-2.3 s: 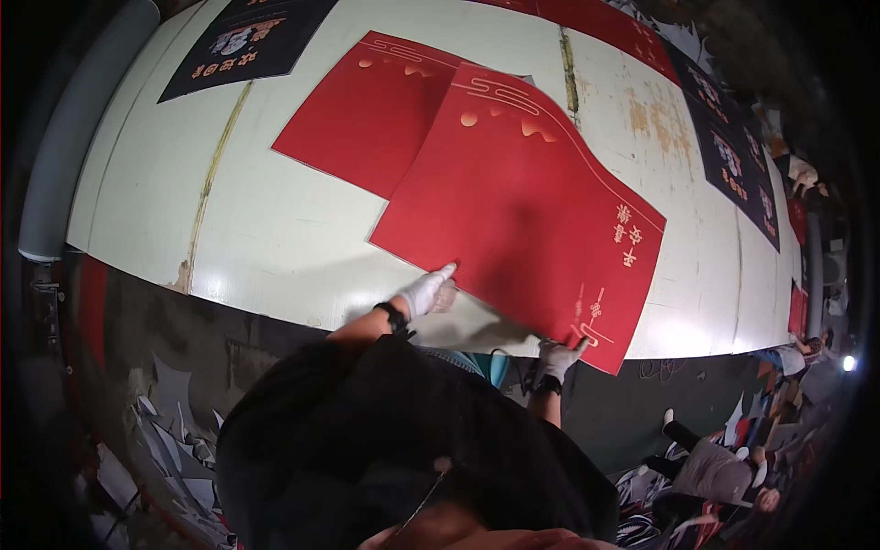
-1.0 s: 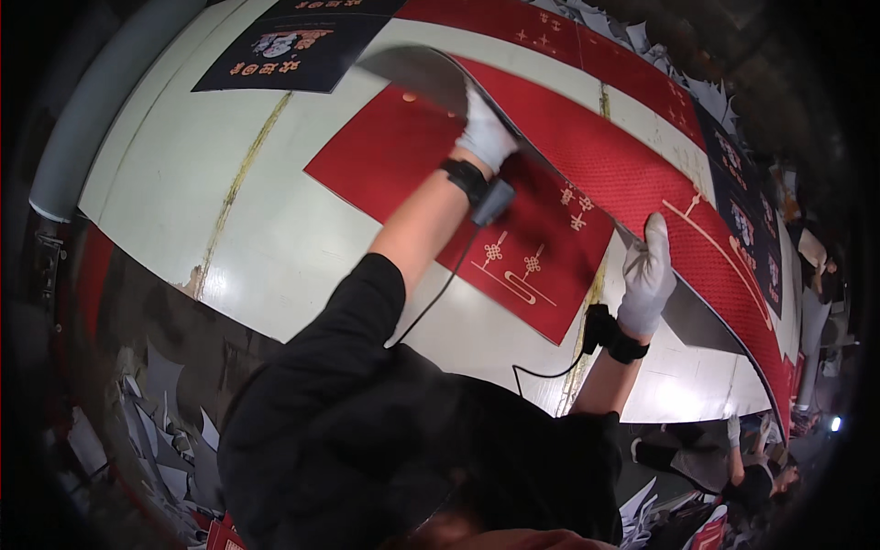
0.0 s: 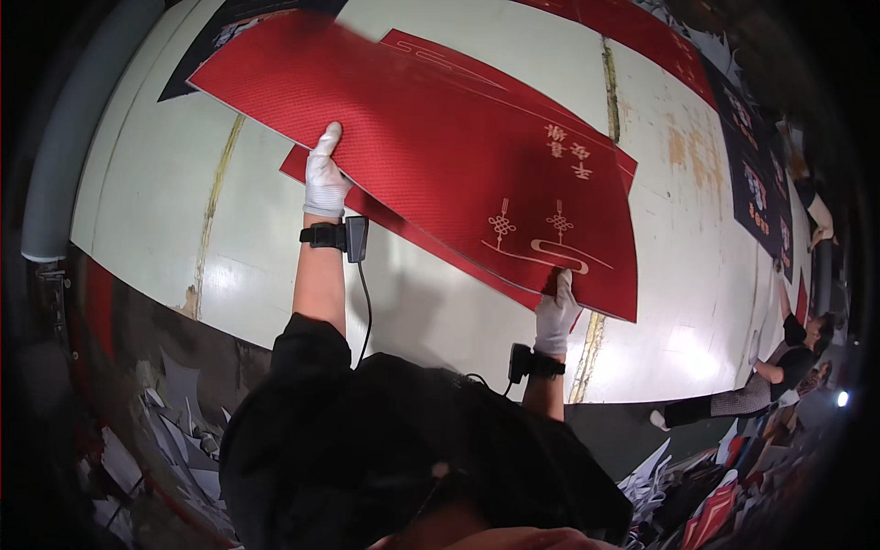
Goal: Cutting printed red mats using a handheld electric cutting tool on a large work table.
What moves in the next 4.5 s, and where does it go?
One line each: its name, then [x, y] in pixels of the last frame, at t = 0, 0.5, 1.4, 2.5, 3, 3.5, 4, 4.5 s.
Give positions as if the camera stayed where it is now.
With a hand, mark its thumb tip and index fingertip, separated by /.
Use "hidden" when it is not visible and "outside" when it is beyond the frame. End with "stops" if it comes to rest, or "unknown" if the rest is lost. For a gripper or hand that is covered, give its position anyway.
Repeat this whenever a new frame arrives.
red mat with gold characters: [440, 158] [466, 170] [394, 274] outside outside stops
red mat with gold characters: [447, 62] [447, 62] hidden outside stops
left hand: [333, 128]/[345, 118] [360, 178]/[348, 190] [319, 346]/[328, 336] outside outside outside [241, 482]/[230, 480] [269, 408]/[265, 399]
right hand: [549, 285]/[559, 268] [539, 304]/[526, 305] [552, 331]/[534, 327] outside [284, 548]/[281, 538] [316, 438]/[318, 435] [353, 401]/[352, 393] [421, 346]/[419, 345]

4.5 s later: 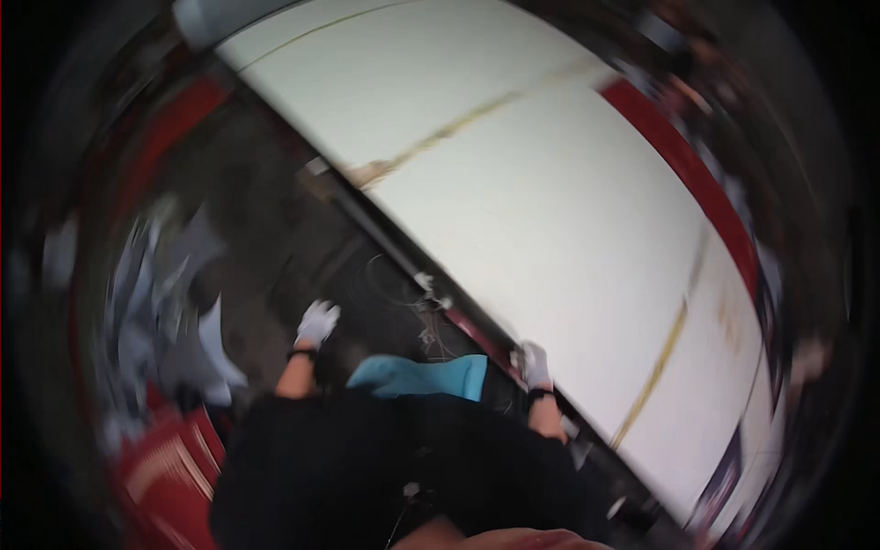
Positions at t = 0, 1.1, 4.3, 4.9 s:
red mat with gold characters: outside outside hidden [127, 540]
red mat with gold characters: [159, 540] [159, 540] outside outside
left hand: [334, 320]/[336, 310] [191, 524]/[195, 533] [193, 528]/[198, 539] [265, 531]/[276, 539]
right hand: [523, 343]/[517, 343] [168, 391]/[175, 395] outside [204, 532]/[205, 536]

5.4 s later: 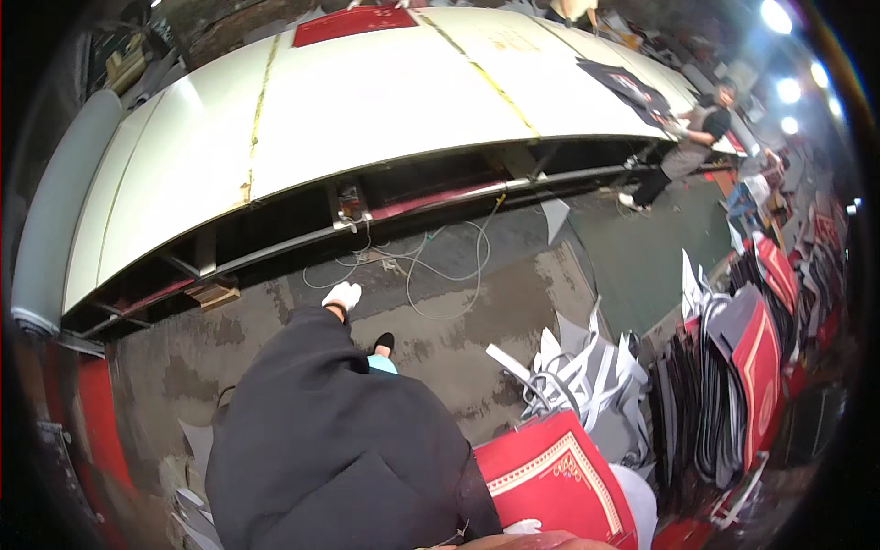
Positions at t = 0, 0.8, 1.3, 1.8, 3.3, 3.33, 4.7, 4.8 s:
red mat with gold characters: hidden hidden [431, 67] [415, 81] [439, 261] [442, 277] outside outside
left hand: [363, 291]/[357, 293] [295, 170]/[297, 172] [341, 158]/[326, 161] [353, 159]/[335, 151] [377, 213]/[390, 213] [381, 220]/[395, 220] outside outside
right hand: [540, 522]/[545, 532] [439, 161]/[451, 160] [447, 141]/[442, 153] [437, 115]/[436, 123] [378, 352]/[378, 361] [371, 368]/[373, 376] outside outside

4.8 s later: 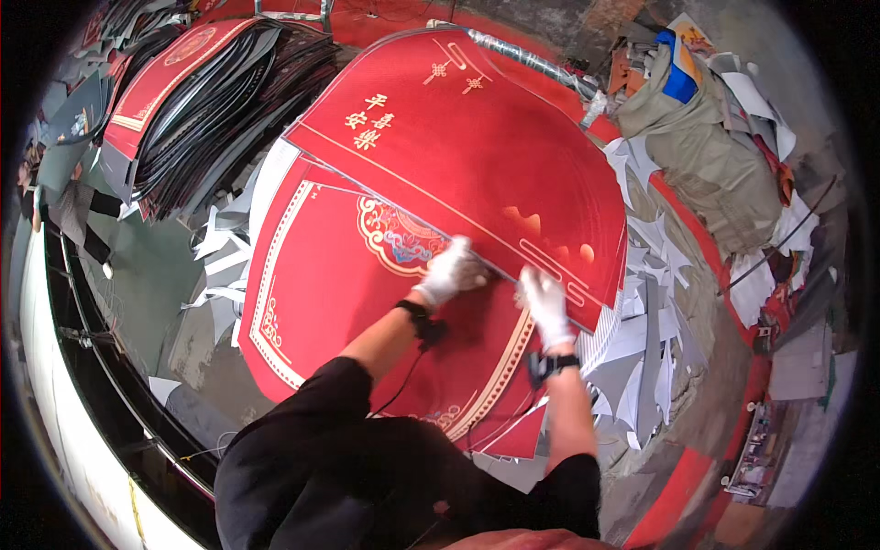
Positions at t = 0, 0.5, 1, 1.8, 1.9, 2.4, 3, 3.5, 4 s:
red mat with gold characters: [467, 165] [477, 147] [468, 126] [488, 120] [488, 120] hidden hidden hidden hidden
left hand: [451, 243]/[479, 247] [401, 163]/[409, 165] [411, 123]/[412, 135] [312, 458]/[315, 462] [322, 523]/[326, 523] [419, 543]/[422, 538] outside outside outside
right hand: [530, 264]/[527, 273] [538, 227]/[528, 220] [496, 241]/[506, 226] [473, 233]/[494, 210] [469, 249]/[488, 224] [438, 295]/[447, 288] [320, 448]/[314, 426] [266, 450]/[268, 434] [191, 477]/[188, 462]

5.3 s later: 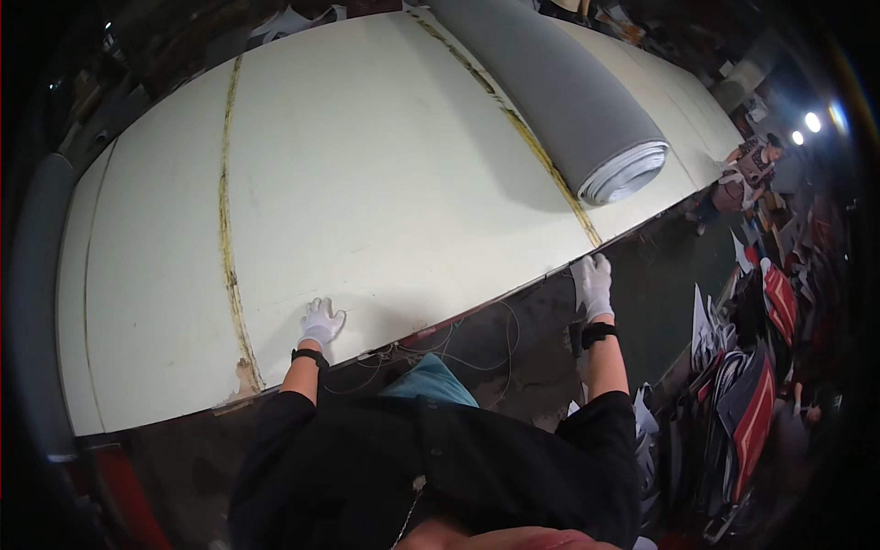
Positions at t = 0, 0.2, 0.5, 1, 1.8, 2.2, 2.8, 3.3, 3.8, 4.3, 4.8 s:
gray-backed roll of printed mats: [557, 85] [557, 85] [502, 92] [428, 96] [408, 102] [419, 118] [412, 115] [347, 146] [347, 146] [347, 146] [131, 284]
left hand: [340, 314]/[325, 301] [329, 318]/[315, 308] [310, 335]/[297, 329] [307, 380]/[299, 379] [298, 317]/[295, 313] [366, 201]/[392, 208] [377, 208]/[408, 208] [295, 323]/[308, 310] [358, 415]/[334, 412] outside/[288, 533] outside
right hand: [584, 255]/[594, 253] [602, 222]/[617, 221] [602, 173]/[622, 172] [457, 154]/[490, 124] [541, 133]/[529, 136] [526, 167]/[513, 172] unknown

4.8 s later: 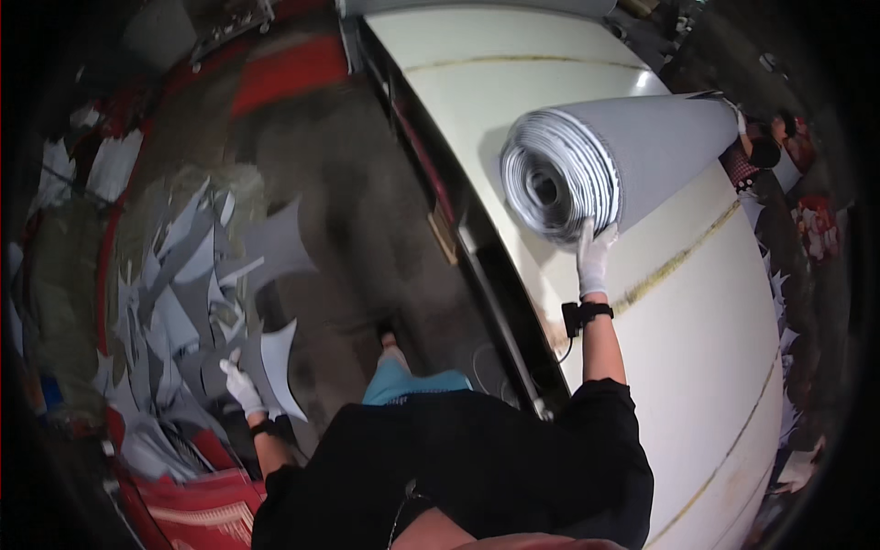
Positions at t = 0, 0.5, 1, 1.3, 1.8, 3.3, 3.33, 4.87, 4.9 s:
gray-backed roll of printed mats: [626, 158] [577, 101] [539, 45] [523, 39] [510, 35] [516, 50] [515, 51] [579, 105] [585, 113]
left hand: [224, 359]/[240, 351] [359, 118]/[364, 112] [470, 74]/[484, 52] [446, 43]/[450, 35] [420, 58]/[428, 66] [424, 55]/[435, 69] [425, 55]/[436, 69] [493, 88]/[534, 81] [498, 94]/[532, 82]
right hand: [584, 222]/[611, 223] [549, 140]/[578, 126] [487, 79]/[520, 71] [519, 72]/[543, 78] [481, 52]/[508, 57] unknown

